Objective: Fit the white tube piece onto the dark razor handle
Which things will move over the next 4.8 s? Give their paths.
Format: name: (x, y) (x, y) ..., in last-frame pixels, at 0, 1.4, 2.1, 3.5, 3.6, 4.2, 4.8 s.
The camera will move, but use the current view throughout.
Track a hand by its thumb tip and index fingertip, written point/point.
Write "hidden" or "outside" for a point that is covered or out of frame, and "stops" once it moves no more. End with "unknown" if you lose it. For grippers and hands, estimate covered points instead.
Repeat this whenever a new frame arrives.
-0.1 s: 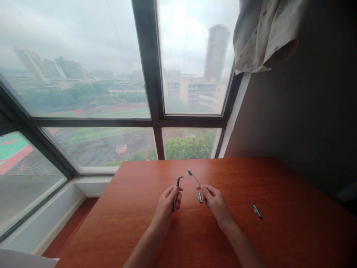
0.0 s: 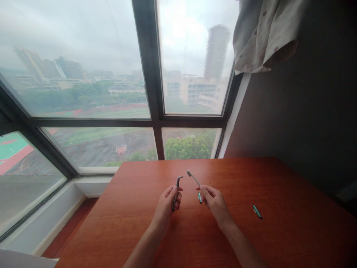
right hand: (201, 187)/(196, 191) (197, 190)/(191, 194) (198, 190)/(192, 197) (197, 190)/(192, 194) (197, 190)/(192, 193) (197, 191)/(192, 193) (197, 191)/(192, 196)

